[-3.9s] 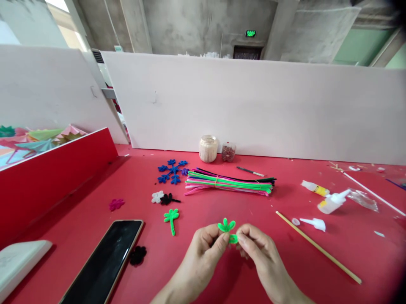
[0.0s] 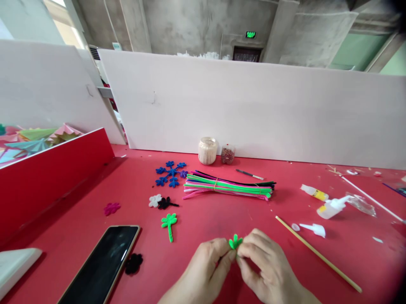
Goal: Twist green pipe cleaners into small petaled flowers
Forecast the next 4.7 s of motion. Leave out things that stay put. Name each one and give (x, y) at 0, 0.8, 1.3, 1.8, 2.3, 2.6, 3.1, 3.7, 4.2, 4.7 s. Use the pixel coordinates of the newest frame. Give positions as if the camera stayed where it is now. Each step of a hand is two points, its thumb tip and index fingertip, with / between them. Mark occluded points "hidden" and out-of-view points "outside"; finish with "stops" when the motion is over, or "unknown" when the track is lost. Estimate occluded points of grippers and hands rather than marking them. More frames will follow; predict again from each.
green pipe cleaner flower: (235, 244) (244, 256) (234, 241) (235, 247) (232, 246) (233, 251) (229, 242) (233, 245) (227, 236) (230, 240)
left hand: (238, 251)/(234, 271) (247, 270)/(241, 293) (235, 245)/(228, 264) (238, 254)/(228, 273) (237, 244)/(228, 267) (235, 246)/(230, 271) (236, 245)/(227, 265) (227, 257)/(228, 278) (228, 239)/(228, 257) (235, 245)/(234, 262)
right hand: (243, 253)/(241, 264) (241, 267)/(249, 273) (242, 252)/(235, 250) (256, 269)/(238, 264) (252, 264)/(235, 260) (252, 266)/(236, 264) (239, 256)/(232, 256) (234, 248)/(244, 264) (234, 237)/(229, 243) (237, 236)/(235, 241)

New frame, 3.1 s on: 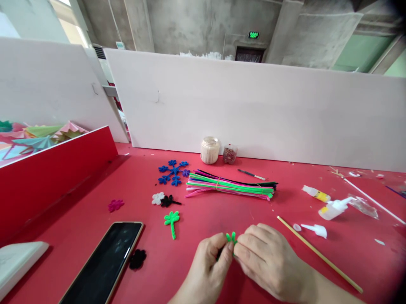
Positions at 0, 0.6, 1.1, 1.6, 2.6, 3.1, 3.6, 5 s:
left hand: (239, 242)/(230, 261) (230, 254)/(231, 274) (230, 237)/(231, 254) (238, 243)/(237, 259) (235, 256)/(236, 268) (236, 237)/(236, 252) (240, 242)/(241, 257) (229, 235)/(232, 244)
right hand: (242, 253)/(234, 253) (237, 245)/(246, 261) (236, 234)/(232, 240) (240, 234)/(237, 239) (235, 245)/(243, 257) (239, 234)/(235, 244) (238, 239)/(238, 251) (242, 238)/(248, 249)

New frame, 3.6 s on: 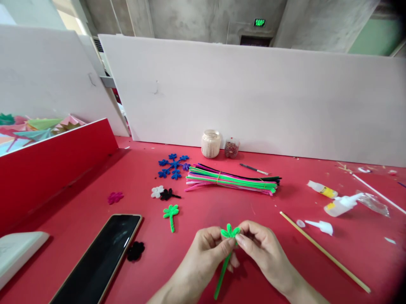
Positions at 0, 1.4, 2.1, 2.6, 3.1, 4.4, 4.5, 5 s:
green pipe cleaner flower: (231, 235) (235, 236) (238, 237) (231, 226) (234, 226) (222, 225) stops
left hand: (239, 238)/(241, 253) (229, 230)/(231, 239) (238, 244)/(242, 255) (231, 230)/(237, 242) (234, 231)/(236, 237) (224, 227)/(223, 229) (225, 227)/(223, 230) (226, 228)/(224, 240)
right hand: (237, 234)/(238, 247) (242, 233)/(248, 245) (241, 232)/(239, 240) (235, 238)/(231, 249) (238, 237)/(243, 253) (242, 230)/(246, 243) (244, 227)/(247, 241) (224, 245)/(229, 258)

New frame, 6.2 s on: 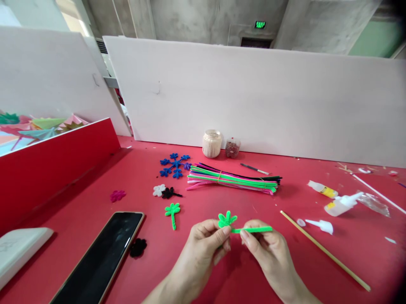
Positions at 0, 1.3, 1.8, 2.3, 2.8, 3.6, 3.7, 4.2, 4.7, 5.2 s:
green pipe cleaner flower: (228, 223) (244, 238) (237, 240) (236, 240) (233, 233) (233, 231) (233, 231) (233, 229) (232, 228) (230, 226)
left hand: (231, 228)/(228, 242) (241, 253)/(247, 279) (245, 246)/(243, 260) (245, 253)/(244, 254) (240, 234)/(240, 252) (238, 235)/(235, 252) (238, 234)/(234, 252) (239, 233)/(242, 245) (239, 230)/(243, 241) (233, 230)/(236, 238)
right hand: (242, 234)/(244, 242) (245, 235)/(256, 248) (240, 248)/(247, 258) (239, 257)/(259, 267) (243, 249)/(248, 259) (242, 244)/(250, 255) (241, 241)/(248, 252) (240, 233)/(245, 248) (239, 234)/(240, 245) (236, 235)/(236, 245)

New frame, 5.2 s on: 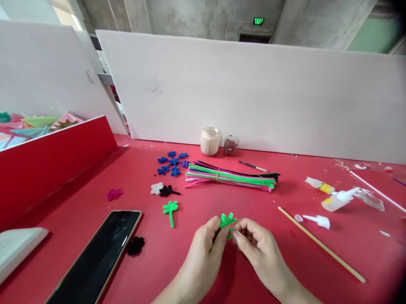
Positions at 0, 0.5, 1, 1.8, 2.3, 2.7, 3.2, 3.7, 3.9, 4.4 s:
left hand: (231, 226)/(234, 234) (238, 230)/(243, 235) (234, 228)/(231, 246) (235, 231)/(229, 251) (236, 233)/(231, 251) (235, 233)/(235, 248) (241, 235)/(242, 253) (240, 236)/(243, 247) (239, 233)/(239, 248) (231, 224)/(229, 246)
right hand: (234, 231)/(234, 241) (238, 231)/(241, 243) (239, 229)/(241, 239) (240, 231)/(244, 240) (239, 228)/(239, 238) (239, 231)/(242, 241) (240, 230)/(238, 244) (242, 230)/(246, 245) (242, 231)/(248, 246) (250, 222)/(244, 228)

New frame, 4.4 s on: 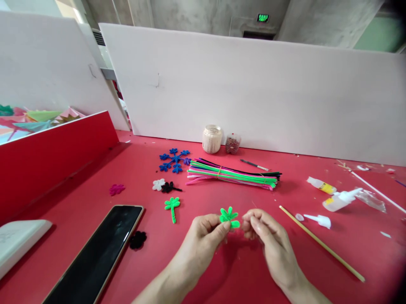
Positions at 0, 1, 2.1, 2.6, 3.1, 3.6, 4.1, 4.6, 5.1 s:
green pipe cleaner flower: (229, 220) (233, 228) stops
left hand: (233, 221)/(230, 242) (236, 230)/(243, 249) (235, 227)/(246, 243) (237, 227)/(238, 251) (235, 226)/(237, 244) (236, 227)/(241, 246) (241, 229)/(243, 253) (238, 228)/(233, 248) (239, 229)/(239, 256)
right hand: (251, 219)/(245, 225) (240, 228)/(246, 241) (242, 231)/(244, 242) (242, 229)/(242, 239) (243, 228)/(240, 228) (241, 230)/(237, 229) (243, 229)/(238, 222) stops

